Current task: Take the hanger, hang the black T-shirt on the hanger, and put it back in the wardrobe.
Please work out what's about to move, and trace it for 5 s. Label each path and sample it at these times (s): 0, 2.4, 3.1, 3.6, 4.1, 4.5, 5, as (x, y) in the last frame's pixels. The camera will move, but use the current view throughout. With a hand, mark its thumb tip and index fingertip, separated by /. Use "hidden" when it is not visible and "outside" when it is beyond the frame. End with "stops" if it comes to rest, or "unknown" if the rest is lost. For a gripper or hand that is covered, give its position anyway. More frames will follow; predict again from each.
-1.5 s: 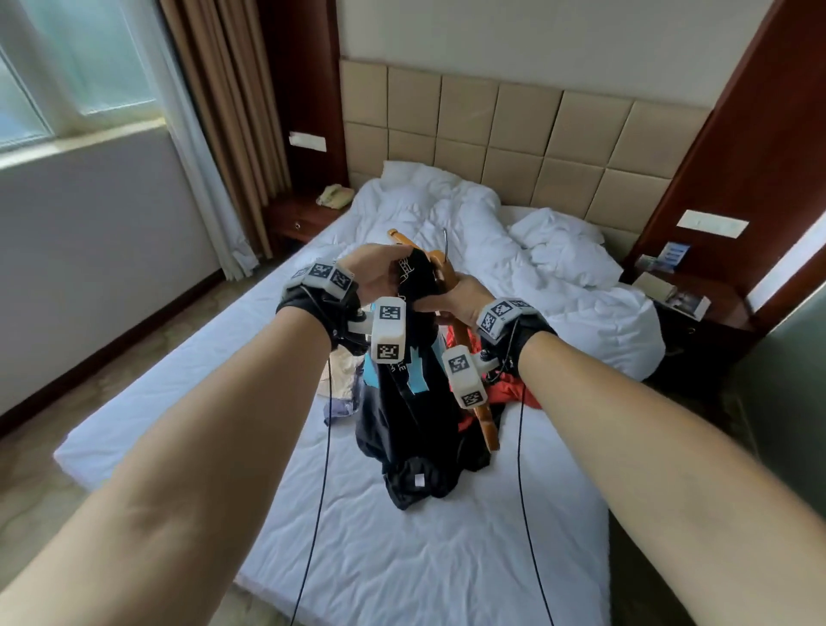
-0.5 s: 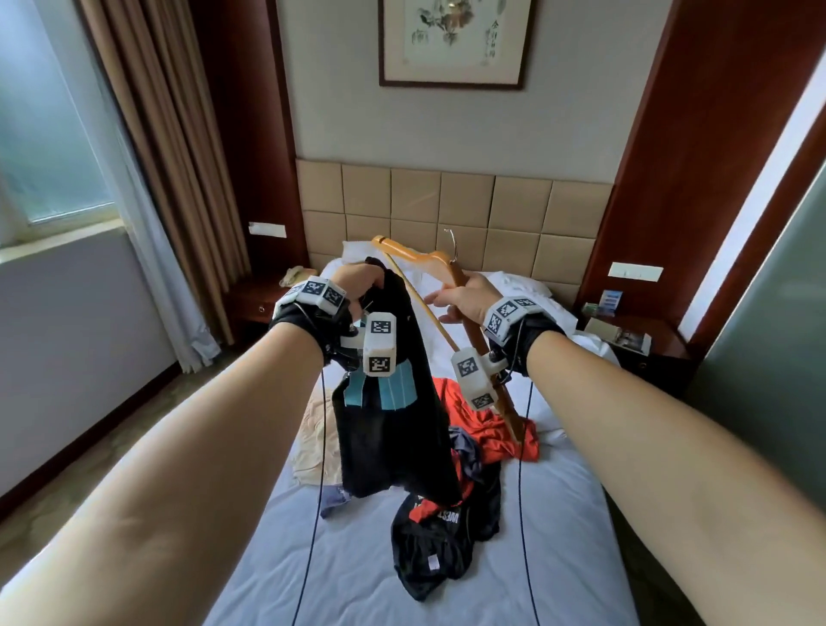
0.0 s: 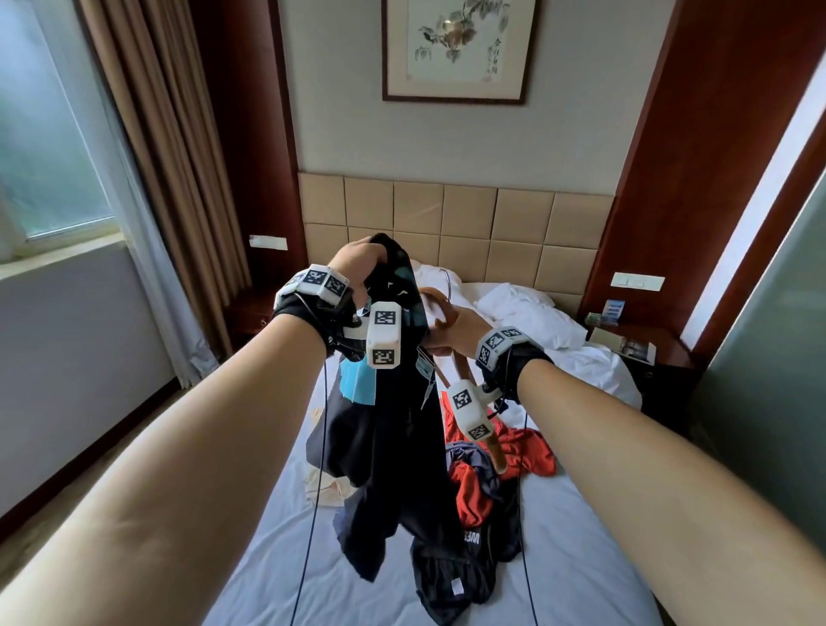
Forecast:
wooden hanger: (445, 320) (438, 274) (451, 266) (454, 287) (450, 278) (436, 273) (452, 274)
black T-shirt with blue tower print: (387, 413) (390, 363) (414, 404) (404, 395) (393, 387) (421, 440) (433, 433)
left hand: (380, 271)/(396, 259) (345, 233)/(365, 234) (411, 274)/(416, 299) unknown
right hand: (426, 348)/(430, 329) (416, 300)/(426, 304) (430, 279)/(440, 294) (416, 313)/(436, 315) (425, 298)/(427, 294) (420, 298)/(431, 302) (442, 298)/(447, 305)

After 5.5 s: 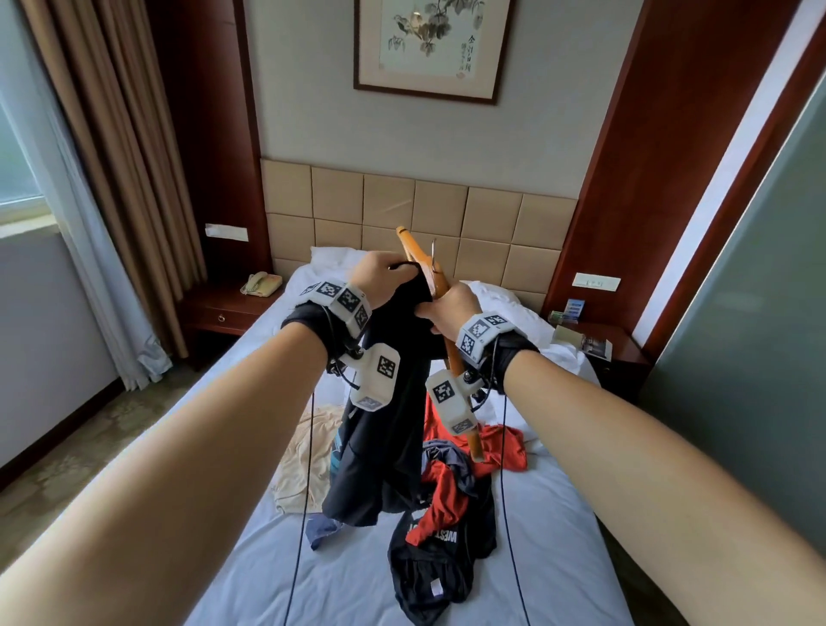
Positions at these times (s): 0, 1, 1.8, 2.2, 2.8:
wooden hanger: (438, 280) (462, 274) (452, 291) (444, 283) (438, 276)
black T-shirt with blue tower print: (390, 413) (413, 413) (407, 397) (415, 411) (438, 448)
left hand: (411, 267)/(410, 281) (384, 294)/(372, 297) (355, 259)/(358, 270) (376, 284)/(371, 284) (421, 315)/(419, 318)
right hand: (415, 308)/(426, 302) (467, 295)/(463, 294) (469, 313)/(469, 297) (435, 309)/(443, 307) (429, 293)/(444, 302)

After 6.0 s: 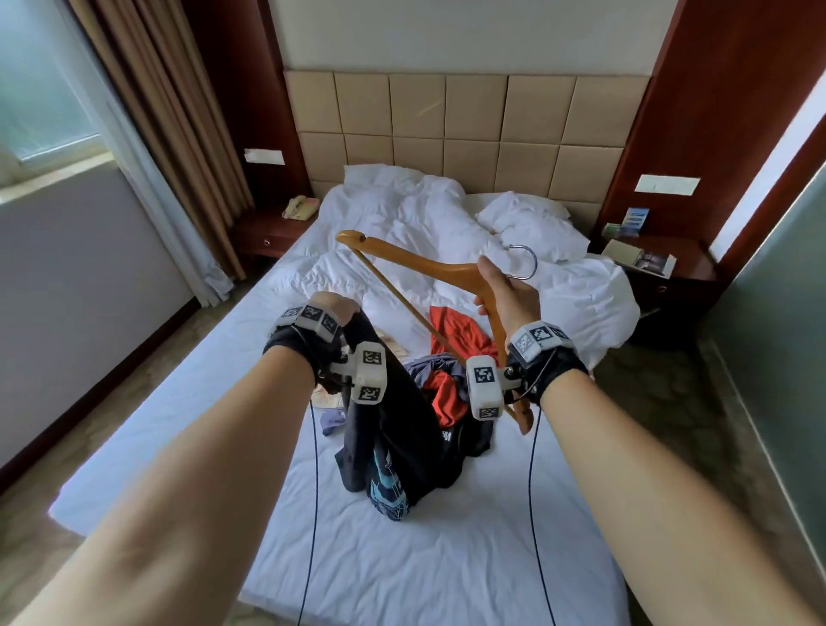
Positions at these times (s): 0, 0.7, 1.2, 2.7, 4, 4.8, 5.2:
wooden hanger: (475, 279) (472, 367) (387, 367) (305, 340) (282, 294) (253, 272) (236, 258)
black T-shirt with blue tower print: (394, 419) (336, 448) (266, 440) (249, 405) (239, 379) (233, 372) (239, 370)
left hand: (358, 304)/(354, 304) (298, 325)/(300, 318) (247, 325)/(253, 321) (276, 318)/(280, 310) (288, 264)/(267, 280) (264, 242)/(244, 258) (247, 233)/(221, 245)
right hand: (479, 257)/(473, 289) (476, 341)/(463, 366) (395, 336)/(395, 372) (289, 349)/(299, 330) (258, 285)/(282, 272) (294, 263)/(276, 257) (315, 261)/(314, 269)

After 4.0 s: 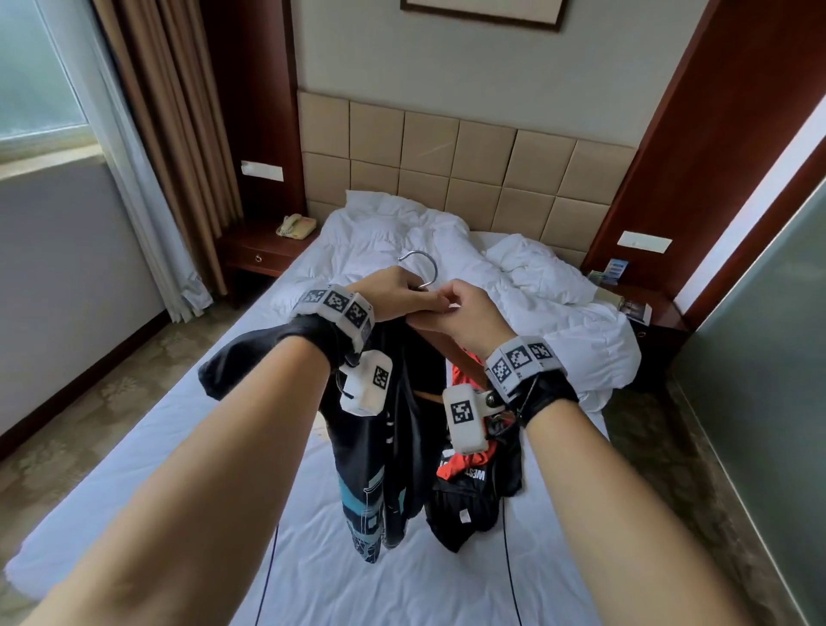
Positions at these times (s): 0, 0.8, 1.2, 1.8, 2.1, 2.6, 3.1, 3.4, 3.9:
wooden hanger: (432, 330) (409, 306) (398, 290) (397, 270) (397, 265) (395, 274) (429, 284) (488, 301) (626, 297)
black T-shirt with blue tower print: (383, 419) (372, 411) (373, 409) (389, 387) (398, 392) (394, 401) (420, 410) (476, 428) (602, 446)
left hand: (454, 301)/(410, 313) (435, 277)/(393, 289) (416, 266)/(383, 275) (400, 242)/(369, 254) (396, 241)/(367, 249) (396, 248)/(362, 260) (445, 258)/(407, 276) (516, 282)/(470, 302) (594, 285)/(558, 325)
right hand: (410, 319)/(426, 307) (432, 298)/(424, 291) (446, 296)/(446, 305) (501, 318)/(507, 316) (533, 330)/(529, 326) (497, 300)/(499, 306) (490, 290)/(484, 308) (492, 336)/(499, 322) (651, 334)/(657, 321)

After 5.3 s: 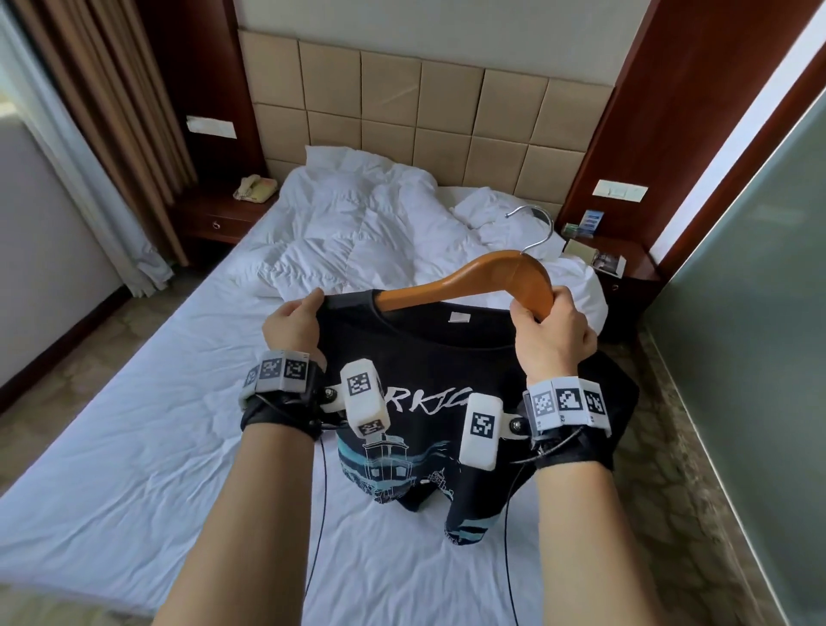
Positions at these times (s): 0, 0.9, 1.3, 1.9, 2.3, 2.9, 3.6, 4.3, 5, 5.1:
wooden hanger: (507, 272) (421, 260) (370, 265) (330, 252) (330, 251) (364, 267) (374, 277) (383, 263) (510, 257) (543, 257)
black T-shirt with blue tower print: (430, 413) (363, 393) (362, 391) (346, 386) (354, 389) (363, 394) (364, 399) (382, 393) (458, 411) (476, 419)
left hand: (317, 290)/(318, 302) (265, 271)/(276, 268) (365, 263)/(355, 277) (322, 240)/(302, 272) (318, 239)/(298, 273) (353, 254)/(339, 282) (367, 267)/(358, 287) (372, 249)/(364, 270) (503, 241)/(482, 263) (540, 243)/(516, 260)
right hand: (523, 294)/(534, 298) (436, 286)/(450, 291) (385, 295)/(403, 292) (416, 273)/(416, 294) (470, 293)/(460, 322) (422, 294)/(415, 296) (370, 331)/(365, 338) (463, 286)/(459, 309) (517, 295)/(536, 310) (544, 302)/(567, 308)

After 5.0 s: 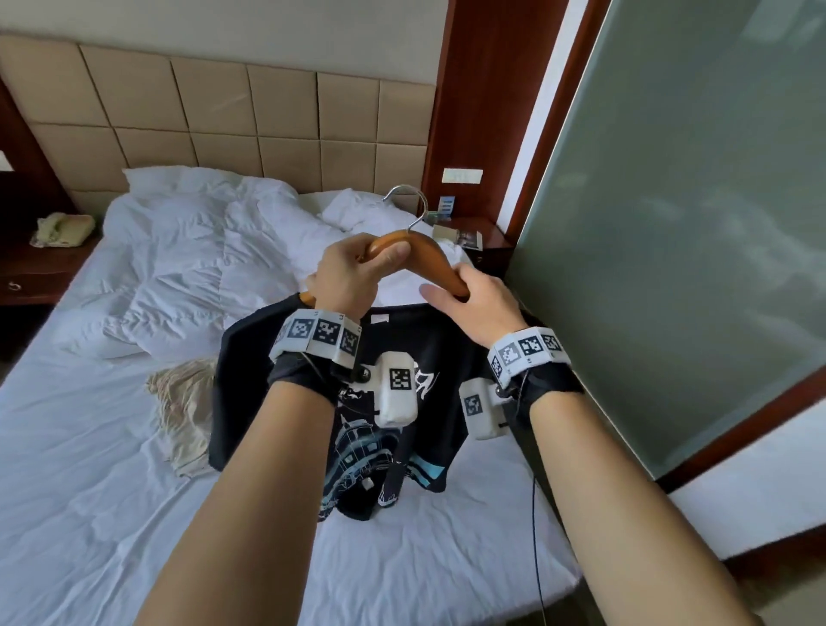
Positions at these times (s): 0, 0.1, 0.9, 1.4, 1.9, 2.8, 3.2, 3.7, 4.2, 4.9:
wooden hanger: (412, 250) (440, 244) outside outside outside outside outside outside outside outside
black T-shirt with blue tower print: (403, 403) (421, 404) (806, 504) outside outside outside outside outside outside outside
left hand: (405, 237)/(388, 260) (438, 232)/(418, 252) outside outside outside outside outside outside outside outside
right hand: (426, 283)/(444, 292) (450, 284)/(468, 284) outside outside outside unknown

